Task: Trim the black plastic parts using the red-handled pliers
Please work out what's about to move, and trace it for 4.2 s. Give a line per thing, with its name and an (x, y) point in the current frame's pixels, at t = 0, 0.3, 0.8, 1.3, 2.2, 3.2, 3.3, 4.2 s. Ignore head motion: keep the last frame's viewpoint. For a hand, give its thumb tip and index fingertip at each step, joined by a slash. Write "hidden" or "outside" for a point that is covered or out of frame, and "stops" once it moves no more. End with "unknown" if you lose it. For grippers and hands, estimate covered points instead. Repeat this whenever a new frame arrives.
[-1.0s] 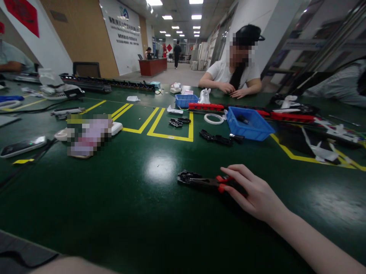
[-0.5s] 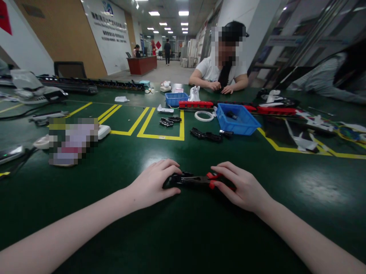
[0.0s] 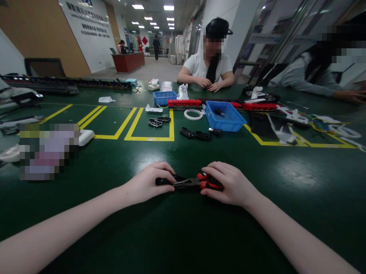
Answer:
right hand: (202, 190)/(201, 172) (201, 189)/(202, 171) (203, 187)/(202, 170) (203, 187)/(204, 172) (204, 183)/(204, 172) (205, 183)/(205, 172) (205, 183)/(204, 172) (203, 186)/(205, 171)

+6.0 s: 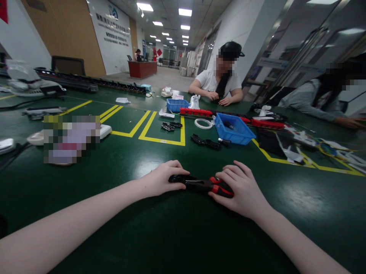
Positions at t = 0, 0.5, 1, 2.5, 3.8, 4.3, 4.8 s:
left hand: (184, 187)/(191, 174) (184, 186)/(192, 174) (185, 187)/(192, 175) (185, 188)/(183, 184) (186, 195)/(187, 183) (185, 193)/(186, 184) (184, 190)/(186, 184)

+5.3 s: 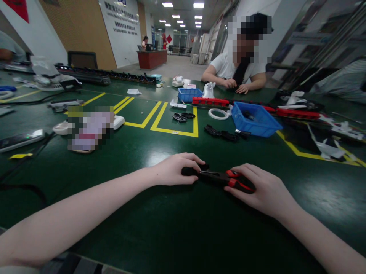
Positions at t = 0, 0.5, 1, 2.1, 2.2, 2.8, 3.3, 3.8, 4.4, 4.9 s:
red-handled pliers: (226, 179) (227, 175) (229, 177) (227, 181) (225, 181) (227, 180) (222, 182) (221, 185) (227, 176) (228, 165)
right hand: (228, 186)/(231, 172) (237, 177)/(242, 172) (231, 186)/(236, 169) (229, 187)/(232, 173) (228, 187)/(231, 173) (228, 186)/(232, 173) (223, 193)/(226, 176) (222, 192)/(226, 178) (227, 183)/(232, 166) (228, 172)/(233, 160)

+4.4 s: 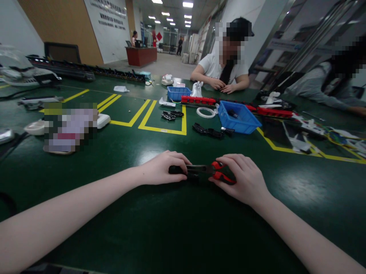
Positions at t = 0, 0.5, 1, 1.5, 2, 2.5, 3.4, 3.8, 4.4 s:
red-handled pliers: (212, 170) (213, 160) (217, 162) (218, 163) (214, 159) (215, 160) (220, 160) (215, 160) (209, 172)
left hand: (185, 178)/(185, 176) (186, 174)/(186, 175) (187, 179)/(189, 174) (187, 173)/(193, 166) (330, 266)/(305, 232) outside (188, 177)/(190, 162) (184, 180)/(186, 175) (182, 175)/(184, 173)
right hand: (212, 177)/(216, 161) (213, 167)/(218, 156) (229, 158)/(228, 162) (228, 158)/(223, 162) (215, 162)/(216, 164) (216, 164)/(218, 158) (224, 171)/(230, 155) (221, 169)/(226, 155) (217, 180)/(215, 162)

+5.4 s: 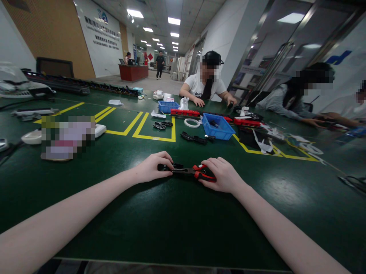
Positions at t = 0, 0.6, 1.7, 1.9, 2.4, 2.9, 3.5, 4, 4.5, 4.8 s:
left hand: (172, 173)/(173, 171) (172, 174)/(174, 172) (172, 174)/(178, 163) (172, 174)/(179, 163) (173, 174)/(176, 169) (172, 174)/(174, 172) (172, 175)/(175, 172) (173, 175)/(174, 172) (172, 177)/(174, 172) (172, 175)/(173, 169)

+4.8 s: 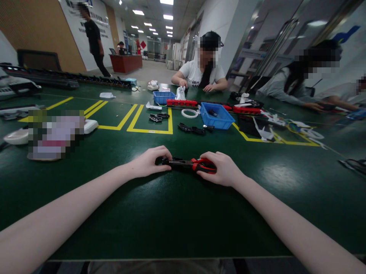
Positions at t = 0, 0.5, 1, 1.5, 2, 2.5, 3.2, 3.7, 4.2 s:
red-handled pliers: (192, 164) (192, 164) (193, 163) (194, 165) (196, 162) (202, 156) (188, 147) stops
black plastic part: (169, 161) (170, 162) (170, 162) (169, 162) (169, 162) (170, 161) (175, 157) (175, 156) (176, 159)
left hand: (170, 168)/(171, 162) (170, 167)/(177, 156) (170, 168)/(177, 158) (169, 168)/(175, 161) (169, 166)/(173, 162) (171, 166)/(172, 163) (178, 163)/(176, 159) (178, 161)/(176, 151) (179, 164)/(178, 157)
right hand: (198, 172)/(199, 162) (198, 171)/(200, 163) (198, 172)/(200, 161) (200, 172)/(201, 159) (204, 168)/(198, 153) (208, 157)/(200, 149) (188, 140)/(190, 148) stops

